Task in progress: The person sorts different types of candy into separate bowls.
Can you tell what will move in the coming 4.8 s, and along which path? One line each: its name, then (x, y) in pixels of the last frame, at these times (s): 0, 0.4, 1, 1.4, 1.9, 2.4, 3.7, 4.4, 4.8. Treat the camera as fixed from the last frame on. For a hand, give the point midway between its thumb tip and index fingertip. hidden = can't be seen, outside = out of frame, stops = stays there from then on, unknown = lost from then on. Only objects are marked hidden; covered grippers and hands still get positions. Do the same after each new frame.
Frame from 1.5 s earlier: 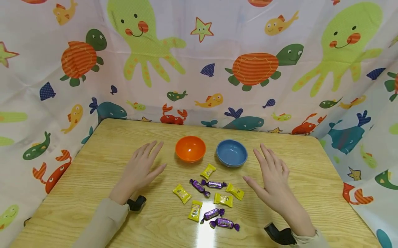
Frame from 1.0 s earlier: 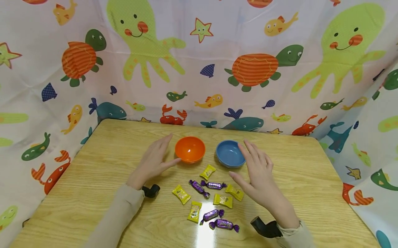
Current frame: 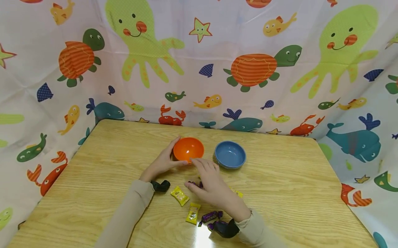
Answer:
yellow wrapped candy: (180, 196) (180, 196) (180, 196) (178, 195) (179, 188) (182, 172) (186, 150) stops
right hand: (189, 171) (179, 185) (179, 194) (180, 194) (182, 187) (183, 173) (189, 149) stops

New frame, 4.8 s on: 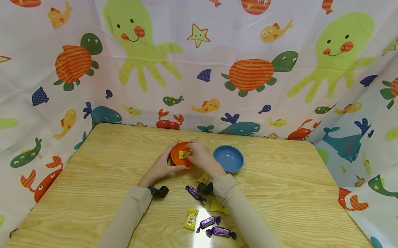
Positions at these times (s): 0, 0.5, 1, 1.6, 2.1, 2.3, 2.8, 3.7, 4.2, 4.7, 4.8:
yellow wrapped candy: (203, 179) (203, 179) (203, 179) (203, 180) (203, 180) (203, 179) (200, 169) (185, 157) (183, 160) stops
right hand: (187, 152) (198, 159) (204, 172) (205, 178) (203, 180) (203, 179) (199, 169) (187, 158) stops

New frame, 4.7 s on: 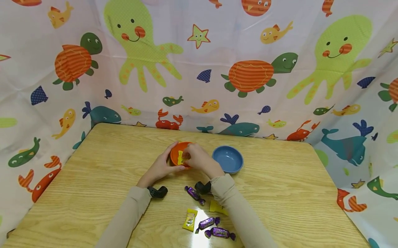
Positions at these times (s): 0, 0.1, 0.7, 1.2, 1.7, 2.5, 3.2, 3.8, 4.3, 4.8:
yellow wrapped candy: (190, 220) (190, 220) (190, 220) (190, 220) (190, 220) (189, 222) (186, 216) (186, 196) (182, 175) (181, 159)
right hand: (185, 159) (185, 159) (190, 164) (195, 189) (192, 213) (191, 217) (189, 214) (188, 195) (183, 175) (182, 160)

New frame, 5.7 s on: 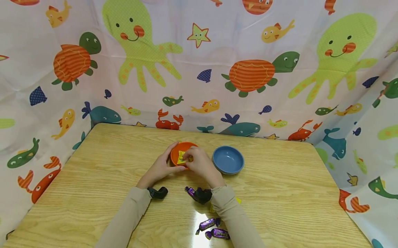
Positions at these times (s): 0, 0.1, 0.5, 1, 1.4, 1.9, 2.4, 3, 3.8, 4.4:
yellow wrapped candy: (238, 200) (238, 200) (238, 200) (238, 200) (238, 200) (238, 200) (234, 200) (230, 199) (232, 198) (230, 194)
right hand: (186, 161) (186, 161) (185, 161) (186, 159) (194, 163) (206, 174) (224, 188) (232, 199) (233, 199) (231, 194)

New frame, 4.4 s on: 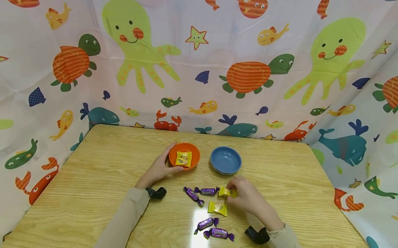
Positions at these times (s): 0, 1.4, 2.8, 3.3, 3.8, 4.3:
yellow wrapped candy: (228, 192) (187, 151) (185, 156) stops
right hand: (229, 193) (192, 152) (186, 150) (197, 151) (210, 172) (217, 204)

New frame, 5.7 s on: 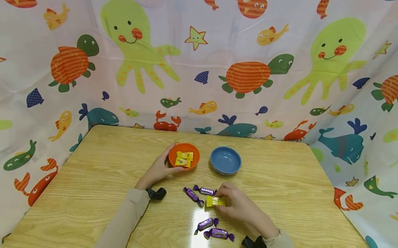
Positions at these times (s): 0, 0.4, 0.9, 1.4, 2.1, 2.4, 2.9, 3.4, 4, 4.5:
yellow wrapped candy: (215, 202) (212, 185) (196, 161) (183, 154) (182, 155) (181, 155) (183, 155) (184, 155) (184, 155) hidden
left hand: (181, 154) (181, 154) (181, 154) (181, 154) (181, 154) (181, 154) (181, 154) (180, 153) (188, 144) (204, 138)
right hand: (217, 201) (213, 186) (198, 164) (186, 154) (185, 156) (185, 156) (186, 154) (191, 160) (197, 183) (194, 196)

